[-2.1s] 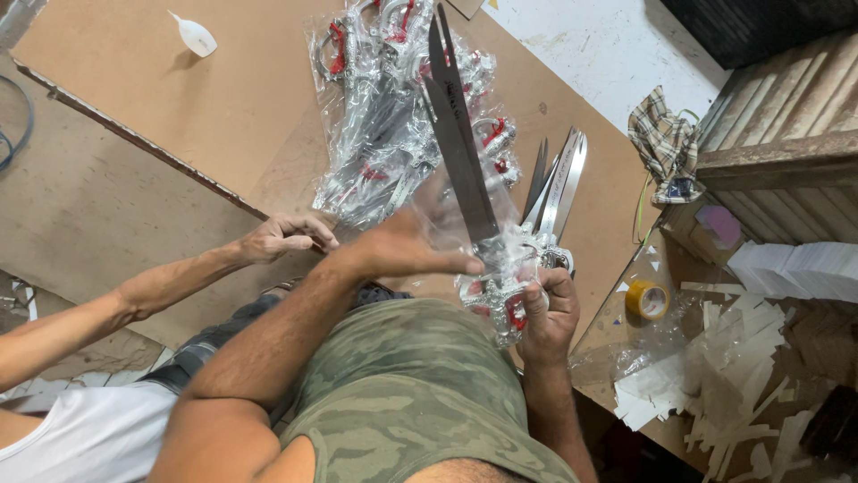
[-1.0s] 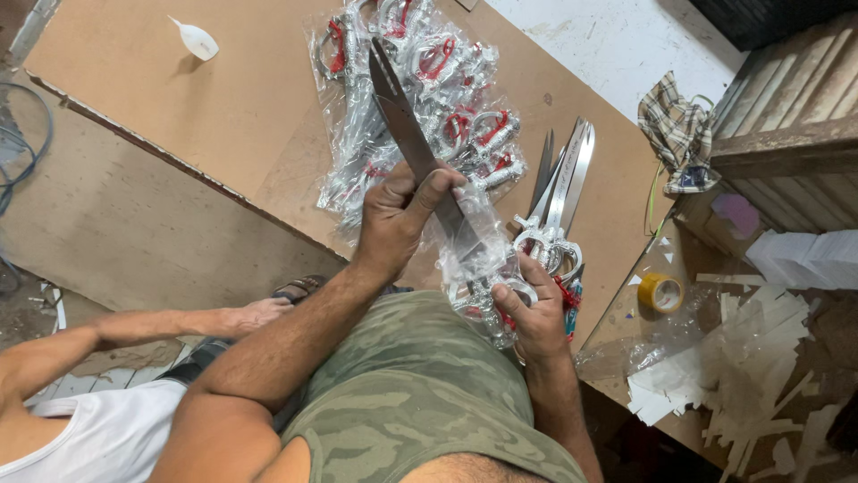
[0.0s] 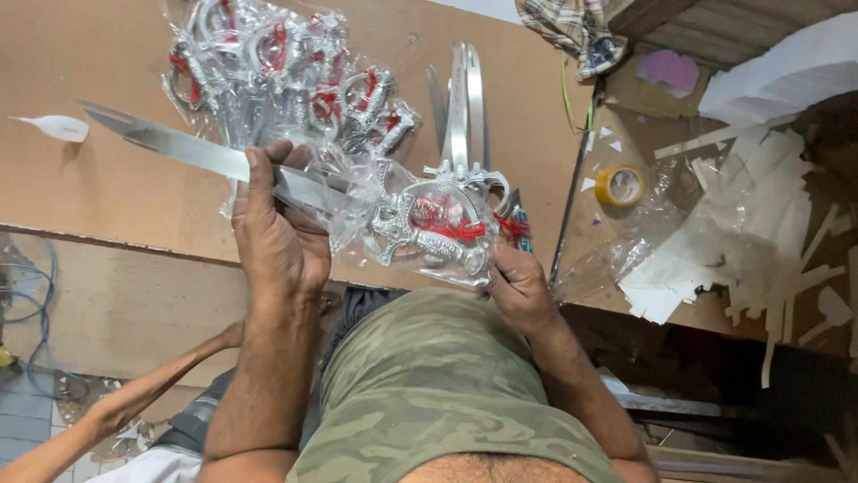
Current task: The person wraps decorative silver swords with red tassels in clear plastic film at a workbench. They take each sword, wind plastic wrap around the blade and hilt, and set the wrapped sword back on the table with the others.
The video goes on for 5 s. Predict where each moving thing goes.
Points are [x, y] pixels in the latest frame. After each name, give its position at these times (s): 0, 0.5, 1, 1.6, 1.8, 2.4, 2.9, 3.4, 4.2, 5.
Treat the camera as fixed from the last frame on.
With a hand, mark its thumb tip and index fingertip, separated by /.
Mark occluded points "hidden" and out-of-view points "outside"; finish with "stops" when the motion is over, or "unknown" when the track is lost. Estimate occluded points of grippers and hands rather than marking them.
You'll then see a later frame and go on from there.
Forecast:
silver sword with red tassel: [315, 195] [388, 203] [407, 194] [324, 219] [322, 210] [347, 206] [405, 191] [397, 125] [295, 123] [282, 126]
inscribed silver sword with red tassel: [315, 190] [379, 201] [396, 192] [314, 216] [314, 208] [340, 200] [305, 157] [269, 131] stops
clear plastic sleeve: [409, 221] [458, 219] [489, 237] [502, 275] [514, 282] [744, 203] [545, 149] stops
left hand: [247, 157]/[277, 149] [358, 175]/[381, 164] [390, 154]/[410, 146] [261, 168]/[292, 157] [255, 159]/[285, 156] [277, 153]/[303, 143] [270, 129]/[312, 126] [364, 158]/[376, 131] [260, 175]/[287, 168] [266, 180]/[292, 172]
right hand: [483, 266]/[471, 269] [571, 272]/[558, 292] [632, 275]/[614, 285] [640, 272]/[632, 299] [644, 279]/[641, 308] [669, 241]/[716, 227] [527, 226]/[521, 220] [473, 206]/[458, 194] [358, 295]/[351, 279] [433, 191]/[437, 167]

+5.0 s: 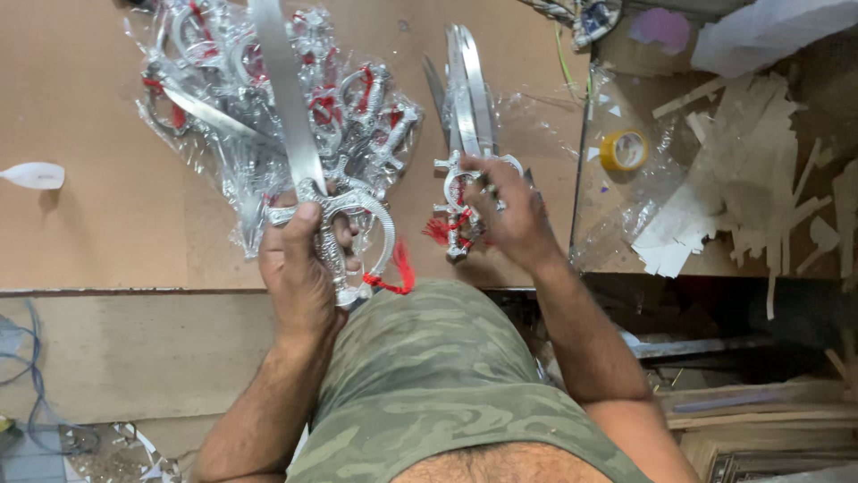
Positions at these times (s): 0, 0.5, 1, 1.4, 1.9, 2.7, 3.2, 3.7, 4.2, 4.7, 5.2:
silver sword with red tassel: [298, 141] [364, 136] [495, 118] [504, 100] stops
inscribed silver sword with red tassel: [255, 134] [255, 134] [255, 134] [255, 134] [288, 149] [334, 188] [275, 204] [263, 211] [300, 217] [299, 177] [525, 96]
clear plastic sleeve: [536, 127] [547, 107] [741, 190] [756, 188] hidden hidden hidden hidden hidden hidden hidden
left hand: [307, 204]/[328, 191] [385, 206]/[388, 197] [523, 147]/[527, 156] [538, 120]/[516, 111] [337, 134]/[293, 150] [338, 185]/[378, 196] [232, 202]/[279, 210] [209, 210]/[267, 218] [232, 207]/[295, 216] [259, 176]/[324, 183] [323, 187]/[284, 171]
right hand: [469, 187]/[467, 161] [588, 133]/[592, 131] [763, 233]/[801, 229] [640, 183]/[652, 168] [611, 183]/[614, 174] [469, 290]/[471, 201] [446, 290]/[441, 286] [399, 321]/[382, 257] [392, 292]/[374, 288] [409, 265]/[411, 195] [520, 134]/[512, 136]

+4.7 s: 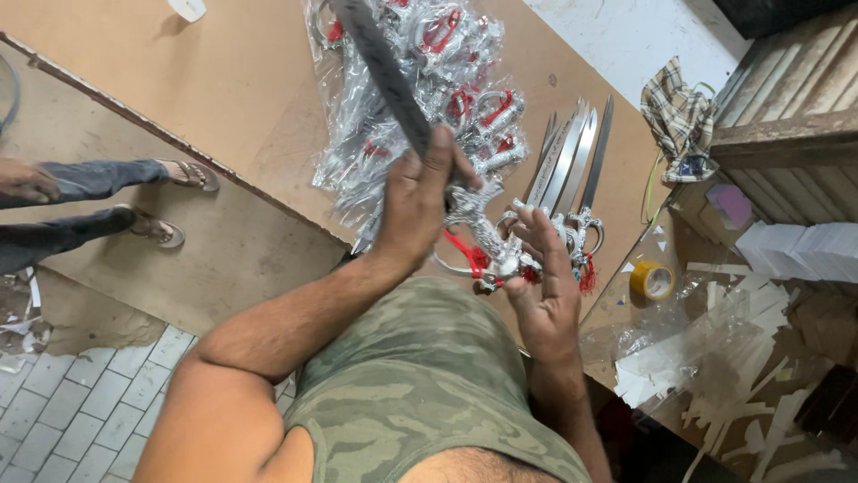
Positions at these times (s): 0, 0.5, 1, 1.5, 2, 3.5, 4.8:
inscribed silver sword with red tassel: [432, 150] [616, 195] [578, 192] stops
inscribed silver sword with red tassel: hidden hidden [401, 140] [414, 265] [477, 183] [465, 164] [529, 257]
clear plastic sleeve: hidden hidden [404, 138] [407, 263] [481, 170] [553, 276] hidden
left hand: [442, 134]/[471, 169] [423, 168]/[401, 136] [418, 133]/[405, 106] [447, 226]/[478, 219] [459, 142]/[479, 130] [471, 151]/[479, 157] [560, 259]/[557, 239]
right hand: [498, 276]/[529, 221] [604, 222]/[593, 220] [576, 249]/[586, 243] [485, 278]/[539, 213] [487, 273]/[491, 254] [613, 338]/[601, 338] [639, 355]/[630, 343]

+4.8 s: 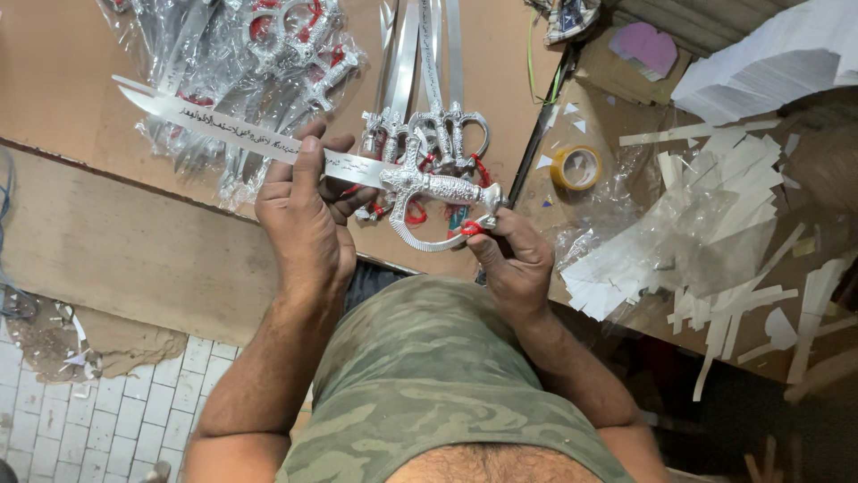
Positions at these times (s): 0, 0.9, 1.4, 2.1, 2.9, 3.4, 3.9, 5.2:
inscribed silver sword with red tassel: [328, 161] [245, 93] [396, 95] [427, 62] stops
silver sword with red tassel: hidden hidden hidden [177, 28] [213, 78] [291, 103] [230, 102] [155, 142]
clear plastic sleeve: hidden hidden hidden [174, 7] [191, 76] [290, 128] [282, 163] [749, 311]
left hand: [307, 144]/[321, 127] [269, 105]/[283, 96] [337, 113]/[350, 103] [195, 27]/[173, 8] [55, 18]/[108, 8] outside [201, 112]/[213, 70] [72, 99]/[127, 84]
right hand: [475, 242]/[472, 232] [364, 238]/[359, 243] [349, 161]/[356, 146] [350, 126]/[372, 102] [306, 199]/[313, 191] [317, 197]/[330, 173] [300, 187]/[321, 164] [780, 323]/[761, 330]

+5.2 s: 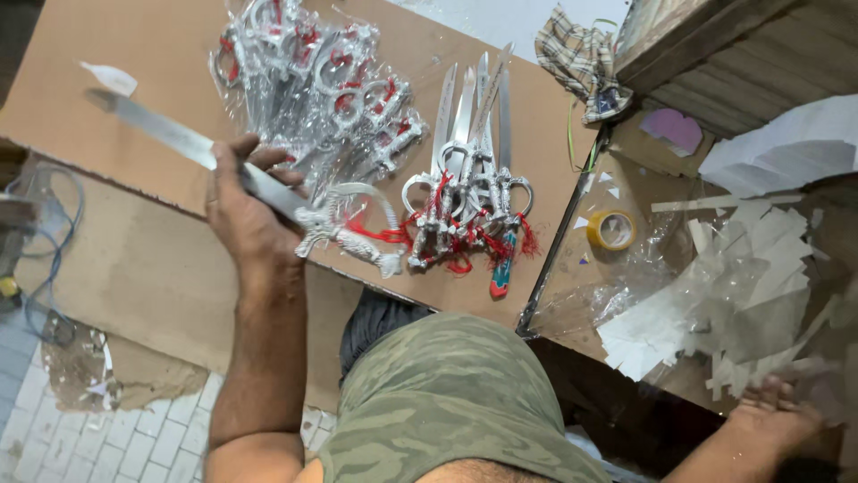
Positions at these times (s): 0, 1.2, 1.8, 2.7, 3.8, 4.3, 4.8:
silver sword with red tassel: [265, 188] [359, 298] [279, 257] [287, 276] [445, 138] hidden hidden
silver sword with red tassel: hidden hidden hidden hidden [307, 139] [273, 172] [352, 135]
clear plastic sleeve: hidden hidden hidden hidden [269, 124] [217, 162] [316, 159]
left hand: [213, 152]/[251, 142] [308, 254]/[345, 243] [273, 294]/[277, 250] [271, 290]/[283, 271] [314, 149]/[309, 142] [236, 138]/[259, 135] [324, 160]/[349, 158]
right hand: [825, 390]/[806, 396] [463, 378]/[460, 367] [411, 272]/[402, 279] [389, 334]/[387, 334] [453, 195]/[478, 185] [356, 237]/[360, 175] [367, 228]/[371, 214]

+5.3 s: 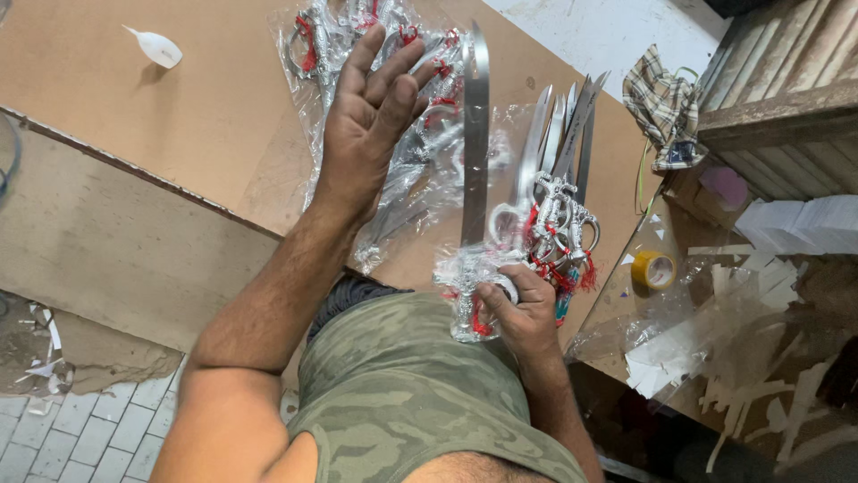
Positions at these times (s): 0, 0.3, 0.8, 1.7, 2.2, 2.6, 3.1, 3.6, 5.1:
silver sword with red tassel: [475, 208] [476, 204] [421, 188] [515, 279] [606, 322] [582, 311] [572, 317] [557, 321] [464, 211]
clear plastic sleeve: [480, 235] [481, 258] [471, 252] [748, 344] [809, 373] [809, 373] [809, 373] [809, 373] hidden
left hand: [411, 92]/[382, 31] [493, 228]/[503, 202] [416, 164]/[450, 177] [491, 228]/[511, 226] [582, 256]/[592, 268] [554, 254]/[566, 260] [531, 253]/[547, 259] [507, 262]/[525, 267] [481, 239]/[488, 221]
right hand: [482, 286]/[485, 277] [482, 285]/[488, 270] [510, 303]/[500, 307] [793, 382]/[819, 405] [659, 458]/[661, 398] [659, 408]/[661, 387] [652, 416]/[668, 386] [645, 407]/[669, 407] [493, 359]/[486, 348]

